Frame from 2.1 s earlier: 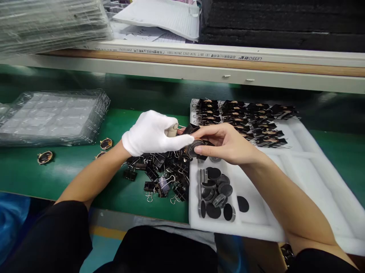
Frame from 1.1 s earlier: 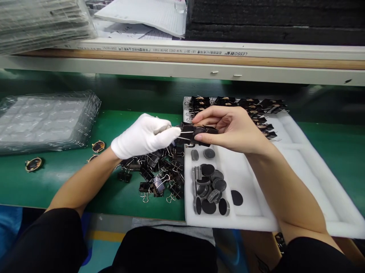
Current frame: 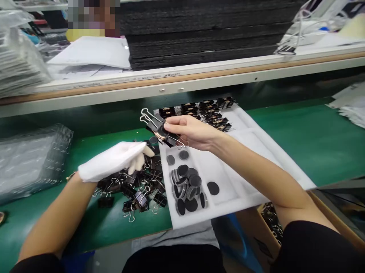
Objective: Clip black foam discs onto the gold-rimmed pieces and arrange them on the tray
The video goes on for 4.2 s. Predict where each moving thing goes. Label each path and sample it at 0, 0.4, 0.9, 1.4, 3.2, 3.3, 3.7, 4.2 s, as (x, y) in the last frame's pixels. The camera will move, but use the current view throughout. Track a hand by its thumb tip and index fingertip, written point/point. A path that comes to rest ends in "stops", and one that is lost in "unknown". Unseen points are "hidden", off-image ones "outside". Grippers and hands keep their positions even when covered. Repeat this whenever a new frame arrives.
gold-rimmed piece with foam disc and binder clips: (169, 134) (245, 105) (229, 104) (231, 104) (224, 108) stops
gold-rimmed piece: hidden hidden hidden hidden (75, 178) (73, 174) (130, 141) (146, 143)
black foam disc: (213, 188) (213, 188) (213, 188) (213, 188) hidden (208, 162) (161, 129) hidden
left hand: (148, 146)/(153, 159) (148, 146)/(153, 158) (140, 145)/(147, 154) (144, 149)/(149, 158) (87, 176)/(78, 168) (87, 170)/(76, 158) (146, 140)/(138, 104) (157, 143)/(158, 117)
right hand: (161, 130)/(161, 131) (250, 104)/(242, 102) (231, 106)/(225, 102) (233, 105)/(227, 103) unknown

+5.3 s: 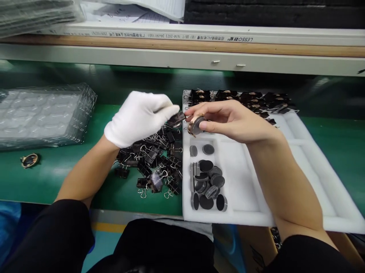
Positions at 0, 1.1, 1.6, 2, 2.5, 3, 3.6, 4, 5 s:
gold-rimmed piece: (196, 125) (214, 109) (214, 113) (213, 112) (212, 109) (232, 88) (196, 116) (200, 116) (209, 124)
black foam disc: (198, 125) (217, 111) (220, 117) (219, 116) (214, 114) (238, 92) (200, 121) (204, 121) (217, 132)
black binder clip: hidden (192, 112) (200, 117) (199, 117) (200, 113) (214, 100) (192, 130) (195, 130) (218, 127)
black binder clip: hidden hidden hidden hidden hidden hidden (180, 115) (186, 115) (197, 126)
right hand: (195, 127)/(193, 125) (208, 114)/(207, 112) (206, 122)/(207, 113) (203, 121)/(204, 113) (201, 120)/(202, 108) (220, 91)/(222, 94) (191, 127)/(185, 121) (190, 126)/(186, 120) (202, 136)/(206, 138)

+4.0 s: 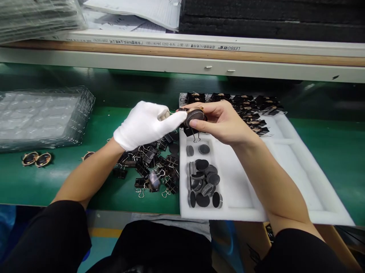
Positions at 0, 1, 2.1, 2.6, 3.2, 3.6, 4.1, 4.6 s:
gold-rimmed piece: (194, 117) (203, 124) (203, 116) (250, 113) (281, 110) (280, 111) (285, 109) hidden
black foam disc: (195, 118) (205, 128) (205, 119) (251, 114) (281, 111) hidden hidden hidden
black binder clip: (190, 130) (212, 127) hidden hidden hidden hidden hidden hidden
black binder clip: (181, 115) (192, 126) (189, 120) (241, 114) (275, 111) hidden hidden hidden
left hand: (182, 115)/(155, 124) (189, 129)/(168, 134) (183, 121)/(177, 123) (179, 112)/(172, 122) (179, 115)/(173, 122) (179, 122)/(172, 128) (137, 141)/(143, 123) (31, 162)/(26, 158)
right hand: (186, 126)/(182, 121) (197, 136)/(201, 137) (198, 122)/(195, 120) unknown

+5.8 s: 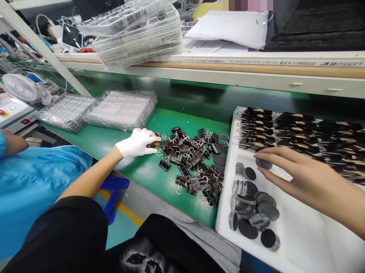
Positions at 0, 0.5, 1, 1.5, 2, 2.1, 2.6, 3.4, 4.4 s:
gold-rimmed piece: (153, 144) (149, 142) (150, 140) (184, 133) (275, 141) (289, 141) (246, 131) (251, 128) (256, 137)
black foam disc: (263, 162) (265, 164) (257, 163) (245, 151) (274, 145) (271, 145) (242, 135) (251, 131) (226, 143)
black binder clip: hidden hidden hidden hidden hidden hidden hidden (210, 145) (234, 130)
left hand: (157, 151)/(159, 141) (150, 148)/(147, 137) (150, 144)/(147, 145) (172, 138)/(170, 140) (240, 141)/(231, 145) (242, 150)/(230, 144) (239, 138)/(225, 141) (207, 146)/(191, 142) (240, 98)/(229, 123)
right hand: (261, 169)/(255, 159) (263, 171)/(256, 160) (257, 169)/(250, 159) (248, 150)/(241, 145) (273, 147)/(270, 141) (268, 147)/(267, 142) (237, 142)/(243, 128) (250, 131)/(246, 129) (221, 142)/(216, 138)

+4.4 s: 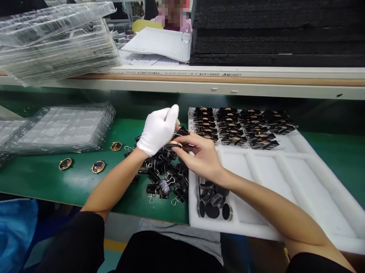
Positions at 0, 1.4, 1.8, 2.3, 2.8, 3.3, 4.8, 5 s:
gold-rimmed piece: (176, 144) (180, 130) (197, 123) (190, 128) (181, 140) (188, 137) (200, 131) (192, 132)
black foam disc: (176, 146) (179, 132) (197, 125) (190, 130) (181, 141) (188, 137) (201, 131) (195, 131)
black binder clip: (182, 133) (174, 127) (187, 129) (188, 138) (181, 151) (185, 149) (199, 138) (190, 137)
black binder clip: hidden hidden hidden hidden (172, 135) (179, 132) (190, 125) (184, 127)
left hand: (179, 106)/(177, 127) (163, 101)/(165, 119) (174, 114)/(168, 132) (167, 139)/(154, 142) (175, 127)/(157, 132) (179, 137)/(157, 137) (184, 117)/(176, 133) (185, 114)/(177, 134)
right hand: (173, 146)/(169, 143) (175, 131)/(183, 131) (192, 120)/(189, 120) (184, 127)/(186, 129) (172, 145)/(173, 142) (177, 146)/(182, 143) (195, 134)/(192, 128) (197, 125)/(191, 130)

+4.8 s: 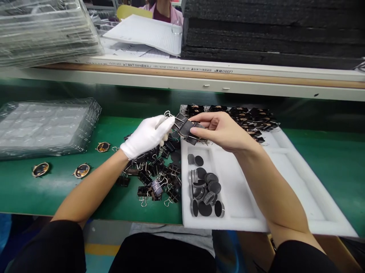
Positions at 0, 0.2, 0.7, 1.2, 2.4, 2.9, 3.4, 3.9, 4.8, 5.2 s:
gold-rimmed piece: (193, 130) (184, 132) (185, 134) (182, 148) (185, 133) (188, 136) (307, 128) (285, 124) (274, 127) hidden
black foam disc: (194, 130) (188, 130) (185, 134) (181, 147) (186, 136) (189, 140) (308, 130) (284, 125) hidden hidden
black binder clip: (192, 138) (183, 137) (189, 143) (188, 157) hidden hidden hidden hidden hidden hidden
black binder clip: (182, 124) (177, 126) (180, 124) (174, 142) (173, 134) (176, 137) (292, 131) (276, 125) hidden hidden
left hand: (177, 116)/(168, 133) (177, 113)/(169, 134) (182, 137)/(172, 161) (178, 120)/(158, 142) (166, 118)/(160, 136) (173, 121)/(162, 140) unknown
right hand: (188, 134)/(184, 127) (190, 124)/(184, 130) (182, 134)/(181, 126) (178, 152)/(180, 143) (179, 139)/(178, 126) (180, 143)/(181, 130) (303, 132)/(289, 126) (282, 128)/(274, 124) (279, 136)/(275, 130) (205, 170)/(194, 161)

